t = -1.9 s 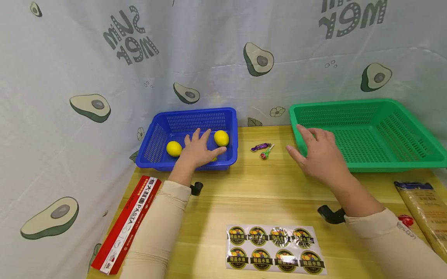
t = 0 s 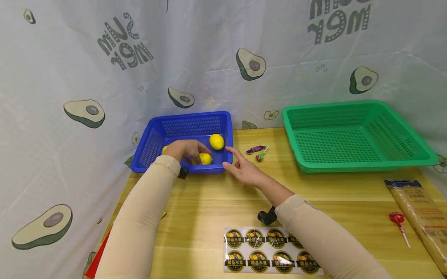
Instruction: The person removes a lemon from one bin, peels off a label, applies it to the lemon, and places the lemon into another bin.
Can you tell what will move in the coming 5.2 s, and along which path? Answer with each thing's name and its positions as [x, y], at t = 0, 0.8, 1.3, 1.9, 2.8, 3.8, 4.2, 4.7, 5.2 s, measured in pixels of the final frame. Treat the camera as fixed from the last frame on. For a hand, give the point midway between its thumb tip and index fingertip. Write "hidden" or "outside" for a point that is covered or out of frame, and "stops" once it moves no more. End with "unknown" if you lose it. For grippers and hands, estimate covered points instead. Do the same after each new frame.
yellow lemon: [203, 159] [195, 155] [237, 202] [262, 182] [255, 175] stops
white sheet of round labels: [272, 251] [272, 251] [272, 251] [263, 247] [247, 226] [247, 228] [247, 227] [247, 228] [249, 231]
round black and gold label: [295, 242] [295, 242] [295, 242] [289, 232] [271, 216] [271, 217] [271, 217] [270, 216] [264, 209]
left hand: [214, 159] [207, 156] [250, 204] [276, 182] [272, 225] [272, 223] [271, 223] [271, 223] [267, 209]
right hand: [232, 156] [235, 155] [278, 180] [300, 234] [283, 218] [283, 218] [283, 219] [282, 213] [279, 208]

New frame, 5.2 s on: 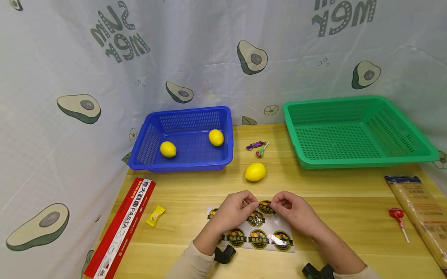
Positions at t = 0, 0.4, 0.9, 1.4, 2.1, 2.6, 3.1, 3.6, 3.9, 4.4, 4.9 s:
round black and gold label: [265, 208] [262, 202] [260, 178] [259, 166] [259, 168] [259, 169] [260, 172] stops
left hand: [268, 206] [262, 202] [263, 173] [264, 159] [263, 162] [265, 162] [269, 162] [272, 156] [271, 158] [265, 162] [264, 171]
right hand: [280, 206] [280, 206] [275, 186] [273, 175] [272, 177] [273, 177] [276, 173] [278, 173] [280, 171] [279, 162] [267, 166]

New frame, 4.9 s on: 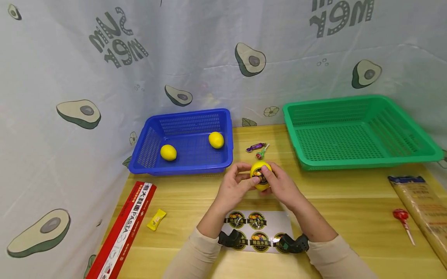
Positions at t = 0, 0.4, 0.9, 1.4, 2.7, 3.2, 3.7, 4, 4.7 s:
yellow lemon: [261, 175] [264, 171] [265, 170] [263, 172] [260, 174] [266, 175] [266, 177] [257, 180] [256, 186]
round black and gold label: [261, 175] [262, 173] [262, 172] [259, 174] [259, 175] [269, 177] [268, 180] [259, 184] [258, 190]
left hand: [265, 173] [265, 179] [262, 178] [260, 176] [261, 175] [269, 174] [267, 174] [270, 178] [260, 184]
right hand: [268, 168] [271, 164] [272, 162] [272, 163] [271, 165] [270, 168] [279, 163] [271, 165] [270, 166]

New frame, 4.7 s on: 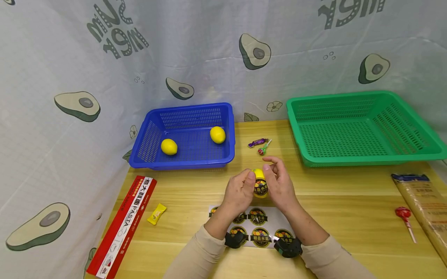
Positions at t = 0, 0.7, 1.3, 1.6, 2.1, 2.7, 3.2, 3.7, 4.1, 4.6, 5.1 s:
yellow lemon: [259, 183] [260, 173] [260, 178] [263, 180] [261, 178] [265, 174] [308, 146] [330, 143] [325, 147] [337, 121] [337, 121]
round black and gold label: [261, 187] [263, 171] [264, 179] [264, 181] [260, 178] [264, 176] [311, 148] [334, 144] [332, 148] [340, 117] [340, 117]
left hand: [263, 181] [271, 172] [273, 180] [272, 182] [273, 178] [275, 174] [317, 146] [341, 142] [340, 143] [314, 158] [249, 114]
right hand: [273, 163] [273, 163] [277, 168] [278, 170] [340, 163] [371, 155] [370, 155] [370, 155] [370, 156] [370, 157] [267, 158]

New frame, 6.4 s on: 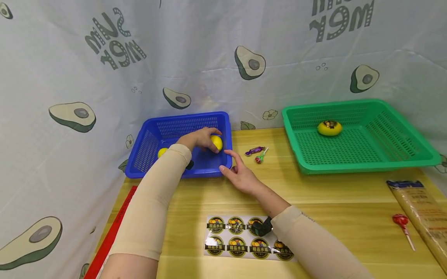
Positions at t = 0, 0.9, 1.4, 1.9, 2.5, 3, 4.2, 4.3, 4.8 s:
yellow lemon: [215, 143] [208, 135] [203, 141] [202, 179] [237, 203] [259, 197] stops
left hand: [228, 144] [222, 138] [218, 140] [214, 179] [251, 204] [273, 197] [261, 229] stops
right hand: [230, 159] [230, 159] [228, 158] [230, 157] [271, 181] [274, 219] [269, 224] stops

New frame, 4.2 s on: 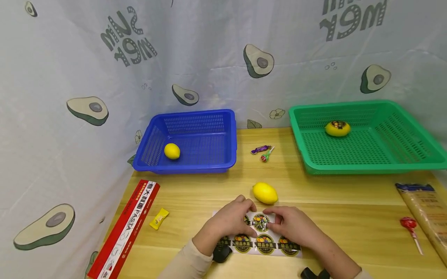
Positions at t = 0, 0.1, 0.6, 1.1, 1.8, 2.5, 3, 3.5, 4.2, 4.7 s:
round black and gold label: [261, 222] [261, 222] [260, 222] [263, 218] [265, 207] [268, 192] [263, 190] stops
left hand: [265, 226] [265, 226] [265, 224] [266, 225] [267, 209] [269, 198] stops
right hand: [273, 222] [272, 221] [271, 222] [277, 218] [279, 209] [282, 192] [276, 185] [275, 185] stops

